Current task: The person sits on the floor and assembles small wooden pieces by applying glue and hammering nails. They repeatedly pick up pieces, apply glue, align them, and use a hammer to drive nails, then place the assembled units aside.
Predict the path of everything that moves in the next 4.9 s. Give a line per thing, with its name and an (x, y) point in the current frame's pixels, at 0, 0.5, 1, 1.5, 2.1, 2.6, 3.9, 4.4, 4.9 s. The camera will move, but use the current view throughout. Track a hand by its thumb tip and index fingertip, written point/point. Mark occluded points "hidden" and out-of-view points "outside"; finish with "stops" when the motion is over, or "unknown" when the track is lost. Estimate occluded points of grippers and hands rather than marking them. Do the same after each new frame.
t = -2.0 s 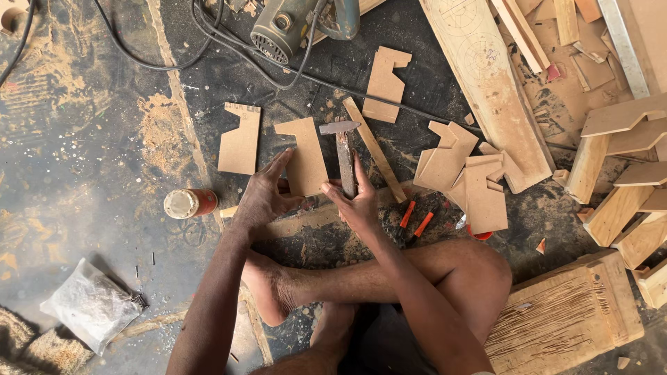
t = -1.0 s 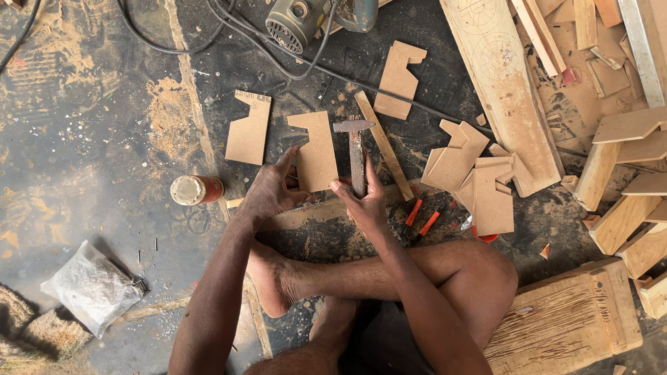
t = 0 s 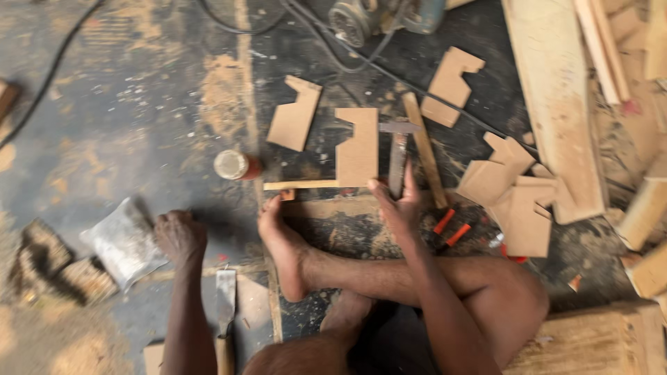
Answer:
hammer with worn wooden handle: (398, 152) (404, 151) (408, 149) (409, 149) (408, 149) (399, 175) (392, 194) stops
notched MDF side panel: (357, 148) (365, 145) (371, 141) (373, 141) (373, 141) (366, 142) (360, 142) stops
narrow wooden board with small block: (316, 184) (323, 181) (306, 179) (306, 178) (306, 178) (303, 180) (296, 182) stops
left hand: (187, 208)/(184, 211) (298, 196)/(299, 189) (353, 179)/(354, 171) (352, 177)/(351, 165) (359, 178)/(364, 173) (352, 180)/(348, 170) (348, 183)/(342, 171) stops
right hand: (373, 184)/(403, 153) (380, 181)/(411, 152) (384, 179)/(414, 150) (385, 179)/(415, 149) (384, 179)/(415, 150) (403, 200)/(421, 169) (397, 219)/(408, 188) stops

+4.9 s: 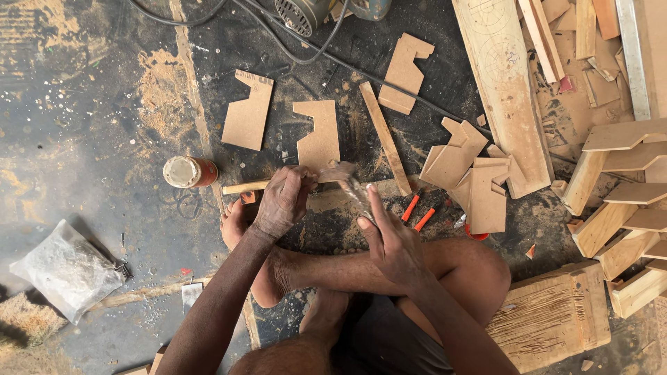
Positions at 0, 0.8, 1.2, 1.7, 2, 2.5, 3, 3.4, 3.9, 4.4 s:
hammer with worn wooden handle: (353, 189) (370, 141) (361, 140) (364, 152) (359, 195) (334, 197) (346, 195) (353, 196) (354, 201) (341, 195)
narrow wooden board with small block: (255, 186) (257, 185) (242, 184) (232, 186) stops
left hand: (309, 183)/(307, 173) (314, 192)/(308, 168) (315, 187)/(301, 129) stops
right hand: (362, 220)/(371, 187) (343, 175)/(383, 143) (335, 173)/(371, 140) (364, 181)/(382, 151) (359, 215)/(370, 186) (354, 220)/(357, 190) (362, 223)/(368, 190) (361, 223)/(370, 194) (356, 220)/(361, 189) (358, 219)/(363, 190)

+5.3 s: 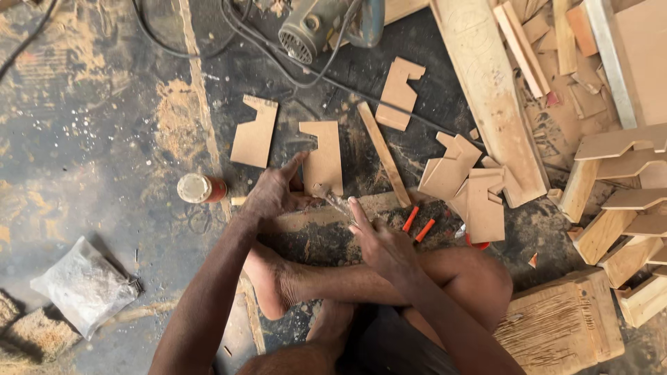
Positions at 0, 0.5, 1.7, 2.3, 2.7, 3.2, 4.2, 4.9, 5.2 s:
hammer with worn wooden handle: (339, 203) (382, 185) (393, 194) stops
notched MDF side panel: (323, 157) (323, 161) (281, 159) (297, 169) stops
narrow wooden board with small block: (240, 200) (240, 203) (312, 200) (328, 193) (334, 191) (340, 189) stops
red glue bottle with white cap: (201, 190) (201, 190) (201, 190) (201, 190) (201, 190) (238, 203) (298, 222) (284, 217) (281, 216)
left hand: (313, 203)/(301, 147) (311, 206)/(305, 151) (269, 191)/(282, 182) (300, 211)/(292, 189) (235, 209)/(190, 210) (260, 203)/(232, 183) (316, 234)/(324, 212) (306, 229)/(292, 197) (298, 229)/(280, 200)
right hand: (355, 224)/(357, 195) (381, 212)/(401, 178) (352, 218)/(349, 186) (370, 191)/(345, 171) (361, 207)/(371, 162) (324, 240)/(333, 202) (306, 245)/(314, 206) (320, 254)/(314, 217) (318, 255)/(307, 214)

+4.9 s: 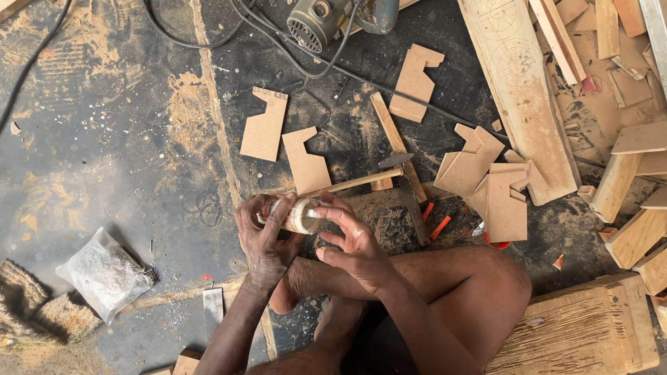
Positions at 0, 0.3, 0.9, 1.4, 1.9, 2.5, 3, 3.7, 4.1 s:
red glue bottle with white cap: (289, 214) (286, 212) (207, 196) stops
left hand: (309, 227)/(293, 195) (302, 226)/(281, 197) (226, 198)/(188, 183) (211, 218)/(187, 211) (265, 215)/(248, 201) (286, 204)/(282, 190) (286, 210)/(284, 193) (290, 204)/(286, 193) (292, 204)/(289, 196)
right hand: (321, 254)/(316, 215) (318, 255)/(309, 212) (318, 226)/(296, 198) (318, 223)/(311, 191) (298, 233)/(303, 194) (313, 231)/(318, 190) (301, 235)/(296, 194) (325, 224)/(330, 182) (323, 234)/(324, 191)

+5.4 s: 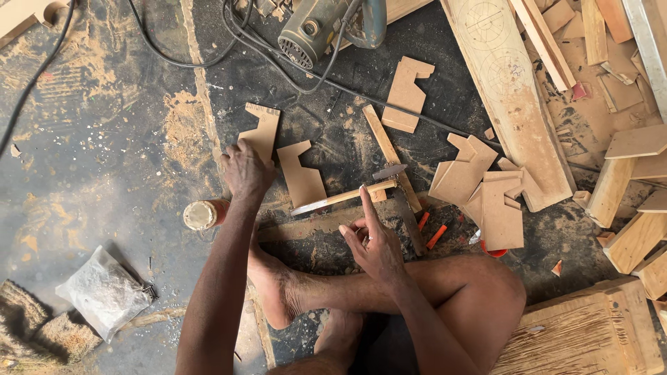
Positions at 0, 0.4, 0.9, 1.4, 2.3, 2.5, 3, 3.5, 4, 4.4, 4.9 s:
notched MDF side panel with printed edge: (260, 136) (297, 174) (299, 170) (297, 175) (298, 175) (297, 175) (297, 175) (297, 176) (296, 176) (296, 176) (294, 181)
left hand: (271, 166)/(238, 139) (272, 189)/(289, 179) (287, 200)/(282, 184) (284, 204)/(276, 183) (287, 219)/(293, 203) (290, 218)/(292, 203) (288, 220)/(290, 205) (285, 232)/(276, 217) (290, 231)/(278, 214) (289, 232)/(277, 211) (273, 228)/(274, 210)
right hand: (343, 230)/(368, 188) (339, 202)/(369, 159) (312, 183)/(332, 132) (307, 189)/(320, 139) (313, 200)/(322, 145) (312, 201)/(318, 147) (310, 203)/(315, 150) (308, 204)/(312, 153) (308, 204)/(311, 153) (308, 205)/(310, 153) (304, 208)/(303, 156)

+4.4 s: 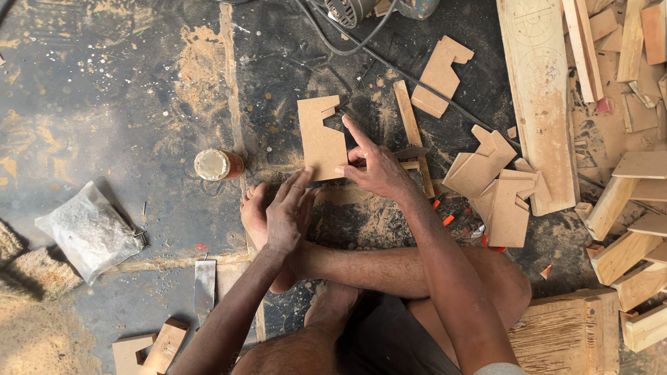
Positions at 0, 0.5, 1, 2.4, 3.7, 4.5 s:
narrow wooden board with small block: (409, 166) (409, 166) (409, 166) (409, 166) (409, 166) (380, 164)
left hand: (314, 196)/(307, 171) (300, 188)/(306, 170) (128, 204)/(118, 198) (319, 174)/(320, 173) (323, 174)/(329, 172) (322, 178)/(329, 176)
right hand: (338, 171)/(350, 116) (334, 173)/(342, 118) (334, 173)/(344, 120) (342, 166)/(355, 113) (344, 166)/(357, 115) (456, 148)/(505, 119)

